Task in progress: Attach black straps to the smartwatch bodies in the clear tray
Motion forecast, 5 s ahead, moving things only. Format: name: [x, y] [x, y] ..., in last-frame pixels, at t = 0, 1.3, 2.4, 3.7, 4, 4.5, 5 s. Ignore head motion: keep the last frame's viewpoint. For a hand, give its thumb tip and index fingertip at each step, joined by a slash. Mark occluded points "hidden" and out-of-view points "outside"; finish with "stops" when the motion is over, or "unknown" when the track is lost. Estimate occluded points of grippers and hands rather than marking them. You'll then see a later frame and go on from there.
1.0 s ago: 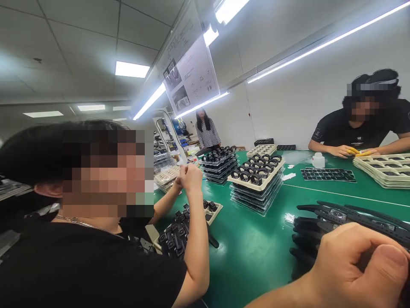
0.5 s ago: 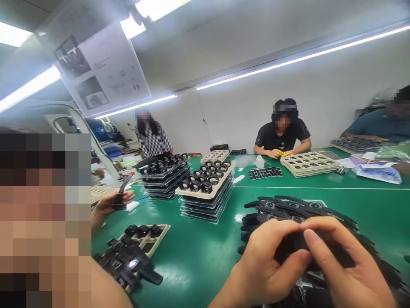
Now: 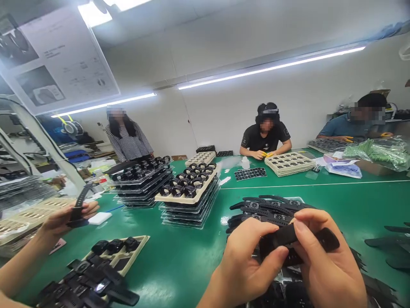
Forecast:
black smartwatch with strap: [291, 241] [263, 253] [269, 242] [257, 240] stops
left hand: [283, 253]/[280, 235] [238, 208]/[251, 204] [254, 227]/[259, 215] [246, 221]/[252, 213] [244, 223]/[252, 215] [241, 223]/[254, 217] [250, 224]/[257, 218]

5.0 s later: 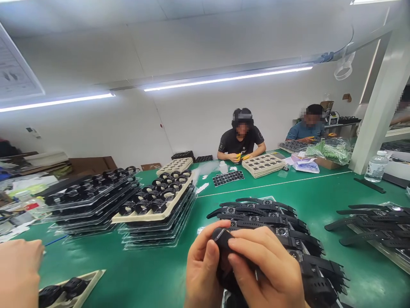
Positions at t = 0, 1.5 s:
left hand: [214, 240]/[227, 229] [224, 240]/[226, 229]
right hand: [240, 254]/[229, 249] [235, 252]/[222, 241]

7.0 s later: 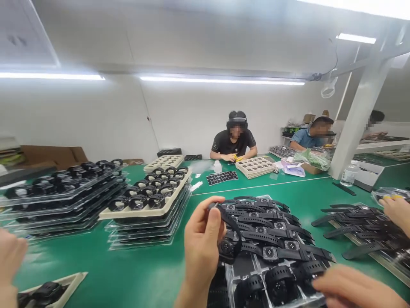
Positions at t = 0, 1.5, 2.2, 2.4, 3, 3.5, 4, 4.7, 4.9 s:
black smartwatch with strap: [228, 237] [253, 232] [249, 233] [244, 229] [265, 245] [267, 245] [268, 246] [264, 238] [266, 243]
left hand: [217, 207]/[223, 202] [256, 229]/[259, 217] [247, 212]/[249, 210] [240, 209]/[245, 213] [264, 220]/[268, 242] [263, 226]/[277, 241] [262, 225]/[277, 242] [265, 227]/[265, 219] [263, 224]/[278, 234]
right hand: [319, 278]/[309, 267] [262, 221]/[254, 233] [261, 225]/[249, 206] [251, 239]/[242, 210] [260, 214]/[265, 228] [268, 202]/[263, 218] [269, 203]/[264, 218] [270, 210]/[261, 219] [267, 211]/[267, 228]

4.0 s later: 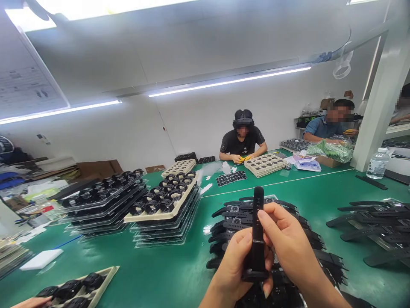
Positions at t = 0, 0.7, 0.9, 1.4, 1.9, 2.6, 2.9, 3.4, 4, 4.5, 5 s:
black smartwatch with strap: [256, 252] [254, 244] [255, 249] [250, 239] [250, 238] [239, 237] [243, 242] [246, 241] [245, 238] [256, 246] [253, 256]
left hand: [252, 231]/[269, 247] [255, 233]/[259, 224] [251, 230]/[272, 239] [254, 246]/[249, 226] [250, 239]/[256, 235] [228, 232]/[234, 226] [239, 243]/[238, 229] [252, 261]/[240, 214] [254, 247]/[253, 223] [262, 251]/[262, 233] [258, 256]/[260, 235]
right hand: [256, 209]/[257, 223] [257, 216]/[252, 224] [254, 217]/[258, 233] [259, 215]/[251, 221] [260, 229]/[239, 226] [252, 236]/[238, 225] [258, 242]/[238, 232] [250, 233]/[232, 224] [255, 233]/[236, 218] [259, 231]/[249, 229] [251, 235]/[242, 240]

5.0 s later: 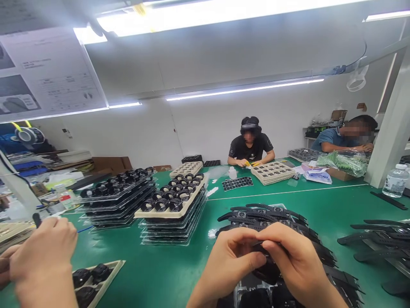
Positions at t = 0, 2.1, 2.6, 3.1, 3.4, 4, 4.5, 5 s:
black smartwatch with strap: [266, 261] hidden [264, 237] [262, 233] [257, 240] [255, 241] [259, 239] [264, 238]

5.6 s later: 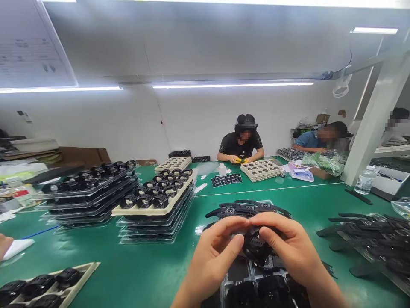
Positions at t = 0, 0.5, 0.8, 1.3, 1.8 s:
black smartwatch with strap: [254, 244] [264, 254] [270, 263] [299, 233] [238, 265]
left hand: [244, 236]/[246, 224] [247, 247]/[256, 244] [247, 256]/[255, 250] [222, 237]/[234, 240] [208, 233]/[217, 238]
right hand: [256, 230]/[248, 225] [253, 245]/[248, 241] [253, 250]/[249, 249] [287, 222]/[281, 215] [237, 263]/[224, 258]

